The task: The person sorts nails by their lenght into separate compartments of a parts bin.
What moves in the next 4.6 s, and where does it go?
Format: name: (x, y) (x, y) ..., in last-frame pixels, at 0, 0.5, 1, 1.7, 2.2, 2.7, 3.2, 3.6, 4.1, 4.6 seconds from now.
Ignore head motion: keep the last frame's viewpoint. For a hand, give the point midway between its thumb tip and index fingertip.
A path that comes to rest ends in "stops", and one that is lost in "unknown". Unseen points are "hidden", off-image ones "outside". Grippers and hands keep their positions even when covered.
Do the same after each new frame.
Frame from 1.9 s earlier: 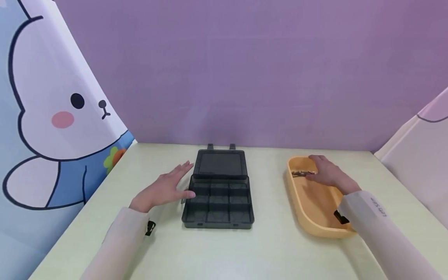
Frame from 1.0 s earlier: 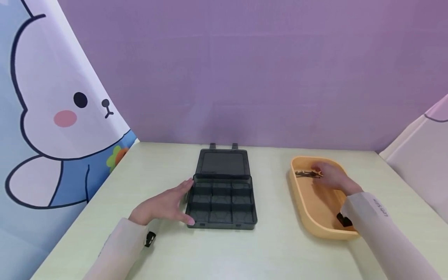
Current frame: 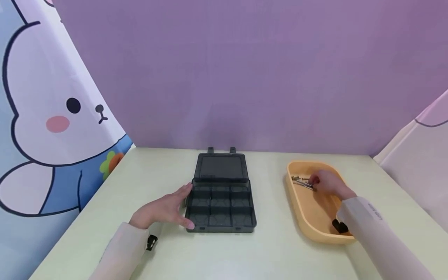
short silver nail: hidden hidden hidden (307, 183) (309, 175) (293, 173) (275, 170) (260, 176) (245, 184) (241, 190)
right hand: (312, 186) (313, 190) (311, 189) (308, 186) (311, 177) (297, 175) (278, 175) (263, 179) (250, 187) (244, 192)

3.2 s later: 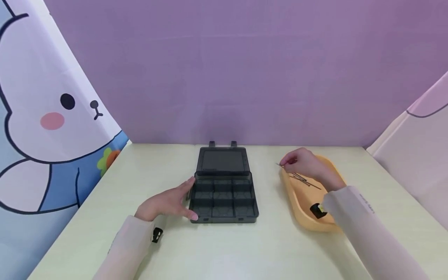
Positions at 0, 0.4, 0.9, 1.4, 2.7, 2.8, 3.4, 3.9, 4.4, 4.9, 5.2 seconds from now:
short silver nail: (279, 164) (264, 171) (250, 179) (245, 185) hidden hidden hidden hidden hidden hidden hidden
right hand: (281, 169) (267, 173) (254, 181) (249, 187) (255, 184) (260, 181) (283, 172) (292, 168) (299, 167) (302, 170) (304, 172)

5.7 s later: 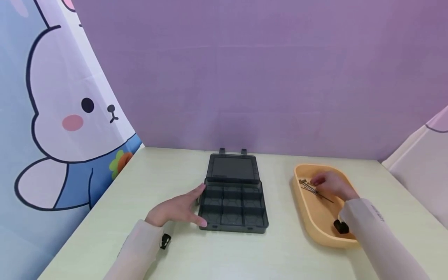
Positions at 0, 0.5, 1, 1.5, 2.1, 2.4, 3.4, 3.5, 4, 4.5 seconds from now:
short silver nail: (312, 184) (314, 190) (313, 191) (313, 190) (310, 183) (310, 179) (295, 178) (292, 179) (280, 183) (266, 188)
right hand: (314, 189) (314, 191) (314, 193) (314, 193) (312, 186) (313, 181) (298, 180) (296, 181) (284, 186) (271, 191)

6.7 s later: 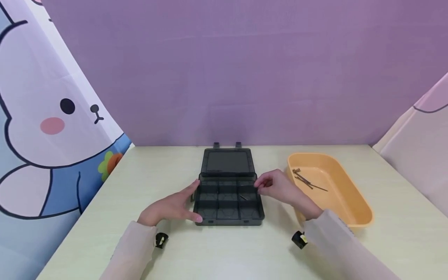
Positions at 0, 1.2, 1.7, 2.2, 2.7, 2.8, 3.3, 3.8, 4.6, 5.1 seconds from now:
right hand: (256, 189) (296, 172) (301, 168) (300, 168) (299, 169) (299, 169) (298, 173) stops

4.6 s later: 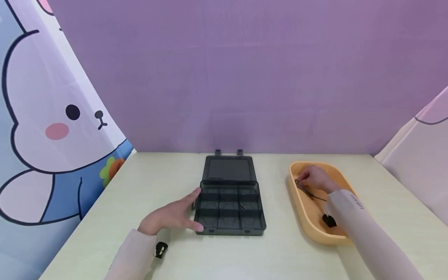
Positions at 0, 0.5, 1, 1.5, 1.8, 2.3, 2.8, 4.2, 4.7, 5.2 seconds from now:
short silver nail: (298, 181) (298, 178) (298, 173) (299, 168) (298, 168) (292, 171) (282, 176) (248, 200) hidden hidden
right hand: (298, 183) (300, 182) (301, 176) (303, 171) (301, 171) (296, 172) (287, 176) (252, 199) (252, 197) (254, 196)

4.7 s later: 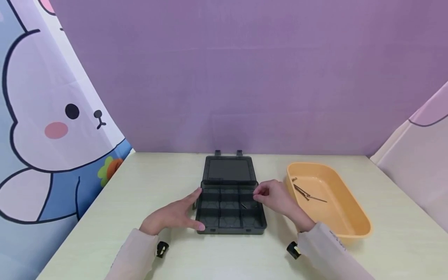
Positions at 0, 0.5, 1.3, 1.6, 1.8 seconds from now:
right hand: (253, 197) (255, 196) (276, 188) (292, 184) (301, 183)

